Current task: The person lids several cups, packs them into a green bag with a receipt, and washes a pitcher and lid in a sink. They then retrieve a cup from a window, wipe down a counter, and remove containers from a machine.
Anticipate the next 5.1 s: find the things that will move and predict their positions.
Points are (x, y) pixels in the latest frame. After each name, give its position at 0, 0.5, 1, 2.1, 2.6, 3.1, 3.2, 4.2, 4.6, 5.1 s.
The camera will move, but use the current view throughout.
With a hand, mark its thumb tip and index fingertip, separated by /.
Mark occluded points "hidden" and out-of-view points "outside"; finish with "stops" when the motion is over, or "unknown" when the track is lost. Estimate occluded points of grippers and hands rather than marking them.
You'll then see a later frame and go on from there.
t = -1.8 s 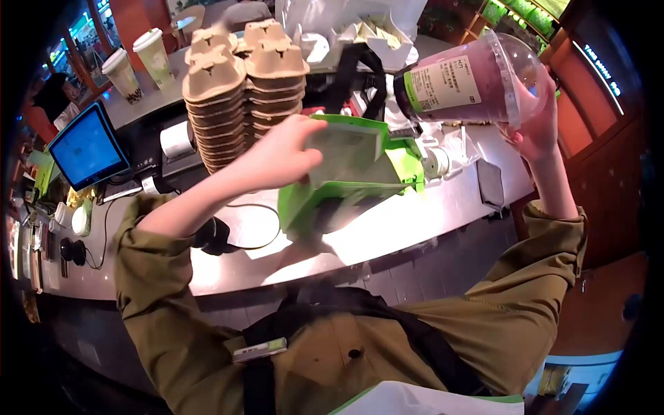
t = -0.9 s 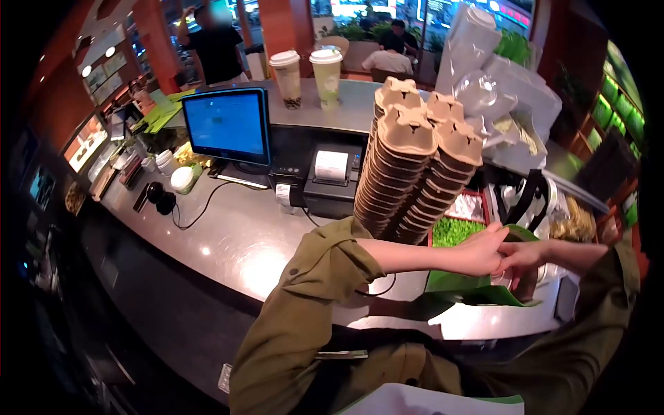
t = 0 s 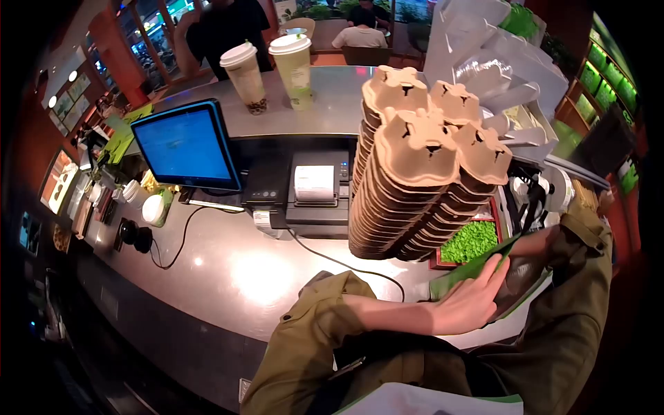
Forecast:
green bag with black handles: (488, 285) (494, 289) (494, 289) (494, 289) (494, 289) (494, 289) (492, 295) (500, 298) (486, 314) (487, 277)
green drink cup with white lid: (294, 72) (294, 72) (282, 70) (309, 64) (277, 96) (332, 54) (332, 54) hidden hidden hidden
left hand: (486, 304)/(502, 261) (371, 126)/(354, 108) (289, 102)/(270, 92) (327, 94)/(298, 90) (288, 113)/(269, 104) unknown
right hand: (501, 304)/(489, 296) (505, 295)/(493, 283) (554, 50)/(552, 48) outside (408, 108)/(405, 105) unknown

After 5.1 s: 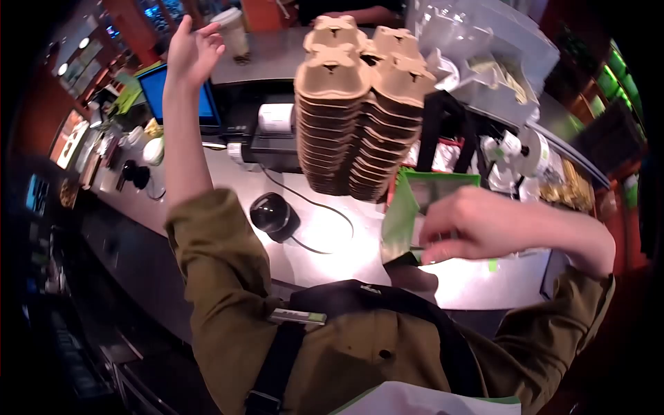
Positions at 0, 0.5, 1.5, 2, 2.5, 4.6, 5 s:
green bag with black handles: (420, 213) (421, 213) (434, 226) (419, 220) (427, 232) stops
paper receipt: (276, 117) (276, 117) (276, 117) (276, 117) (276, 117) hidden (222, 193)
left hand: (187, 23)/(220, 25) (419, 288)/(423, 270) (428, 256)/(427, 248) (410, 251)/(411, 229) (416, 228)/(400, 197) unknown
right hand: (432, 260)/(437, 248) (445, 256)/(454, 253) (570, 223)/(570, 225) (491, 243)/(489, 219) (477, 226)/(485, 220) unknown

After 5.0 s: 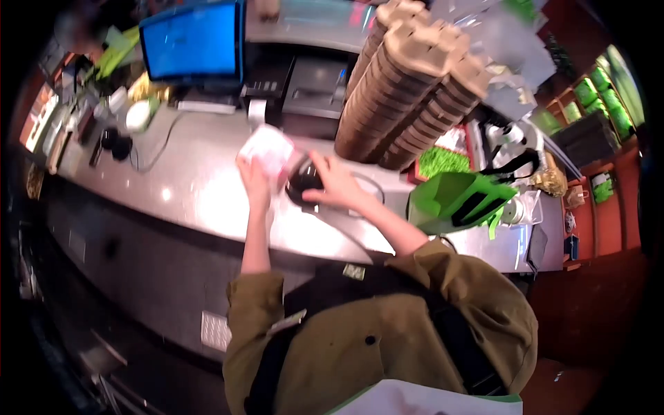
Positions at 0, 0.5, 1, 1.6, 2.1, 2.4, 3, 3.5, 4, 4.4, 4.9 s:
green bag with black handles: (459, 202) (459, 202) (459, 202) (459, 202) (459, 202) (459, 202) (459, 202) (459, 202) (483, 193) (497, 201) (492, 203)
paper receipt: (267, 151) (334, 192) (550, 254) (520, 167) (536, 202) (537, 200) (534, 223) (510, 240) (478, 230) (503, 223) (499, 216)
white and green sticker: hidden hidden hidden (531, 170) (540, 181) (537, 185) (529, 214) (515, 250) (460, 225) (495, 213) (496, 202)
left hand: (254, 159)/(249, 152) (281, 167)/(296, 144) (519, 273)/(532, 270) (528, 183)/(525, 169) (534, 194)/(533, 192) (534, 196)/(535, 191) (534, 225)/(536, 199) (511, 252)/(509, 224) (456, 223)/(456, 220) (490, 214)/(490, 212) (493, 201)/(488, 195)
right hand: (304, 195)/(316, 149) (395, 236)/(389, 229) (522, 174)/(520, 175) (537, 165)/(537, 161) (543, 190)/(548, 183) (542, 195)/(541, 188) (549, 233)/(556, 204) (544, 265)/(540, 228) (499, 234)/(500, 195) (523, 200)/(522, 196) (516, 197)/(517, 194)

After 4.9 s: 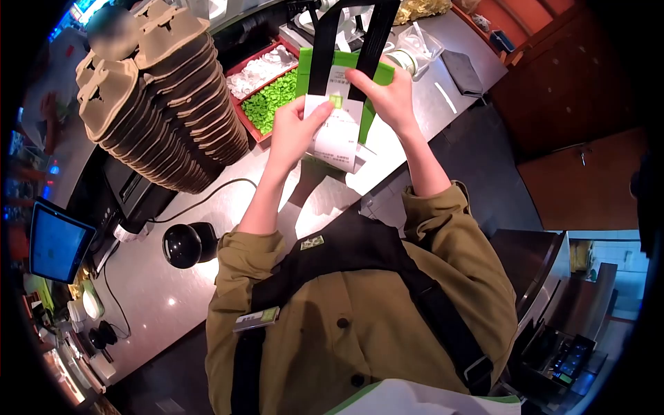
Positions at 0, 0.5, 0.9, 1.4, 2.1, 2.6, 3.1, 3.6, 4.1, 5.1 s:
green bag with black handles: (342, 99) (361, 104) (422, 102) outside outside outside hidden hidden hidden hidden
paper receipt: (335, 130) (341, 141) (422, 111) outside outside hidden hidden hidden hidden hidden
left hand: (327, 107)/(322, 101) (362, 83)/(300, 31) (438, 64)/outside (368, 65)/(363, 48) (295, 108)/(290, 107) (281, 139)/(296, 144) (265, 402)/(260, 389) outside outside outside
right hand: (352, 74)/(356, 67) (376, 78)/(371, 71) (457, 19)/(449, 7) outside outside unknown

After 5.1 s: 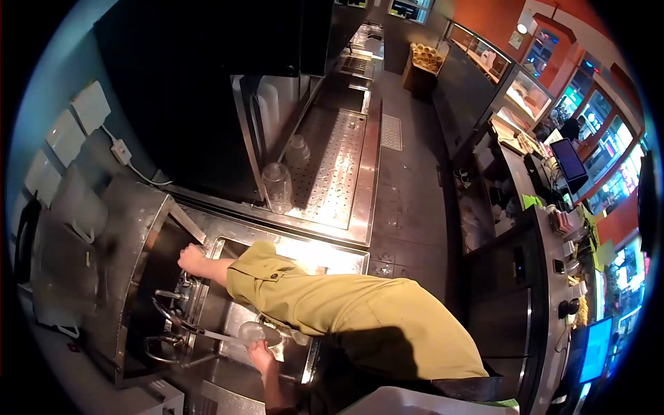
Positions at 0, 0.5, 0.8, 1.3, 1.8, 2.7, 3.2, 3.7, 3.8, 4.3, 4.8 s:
clear plastic pitcher: (254, 334) (239, 340) (244, 332) (258, 346) (310, 222) (313, 179) (313, 179) hidden hidden hidden hidden
small clear measuring cup: (250, 279) (250, 279) (250, 279) (250, 279) (250, 279) (256, 348) (255, 348) (342, 259) (342, 259) hidden hidden
left hand: (264, 344)/(264, 345) (259, 347)/(258, 347) (254, 350)/(253, 345) (239, 369)/(239, 366) (273, 305)/(264, 303) (272, 352)/(261, 356) (269, 352)/(255, 361) (412, 185)/(408, 184) (441, 164)/(436, 159) (451, 87)/(448, 88) (411, 71)/(405, 71)
right hand: (189, 271)/(189, 266) (217, 293)/(213, 283) (252, 319)/(254, 323) (263, 329)/(267, 323) (321, 201)/(315, 167) (260, 234)/(256, 210) (354, 204)/(347, 185) (459, 158)/(454, 152) (460, 146)/(452, 144) (471, 166)/(471, 170) (435, 88)/(435, 90)

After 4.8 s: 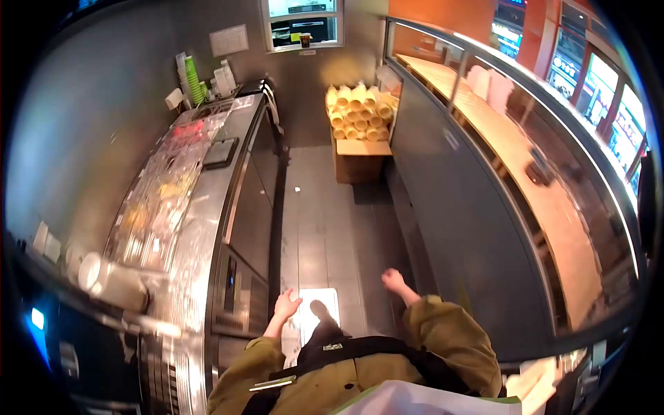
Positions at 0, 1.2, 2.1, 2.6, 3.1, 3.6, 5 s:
clear cup of dark iced drink: (305, 40) (302, 35) (336, 39) (417, 100) outside hidden hidden
left hand: (304, 294)/(293, 284) (305, 36)/(292, 31) (335, 37)/(327, 27) (397, 85)/(407, 62) outside/(542, 391) unknown
right hand: (384, 281)/(386, 282) (314, 67)/(317, 67) (332, 153)/(337, 158) (371, 244)/(374, 254) (272, 347)/(274, 342) outside unknown

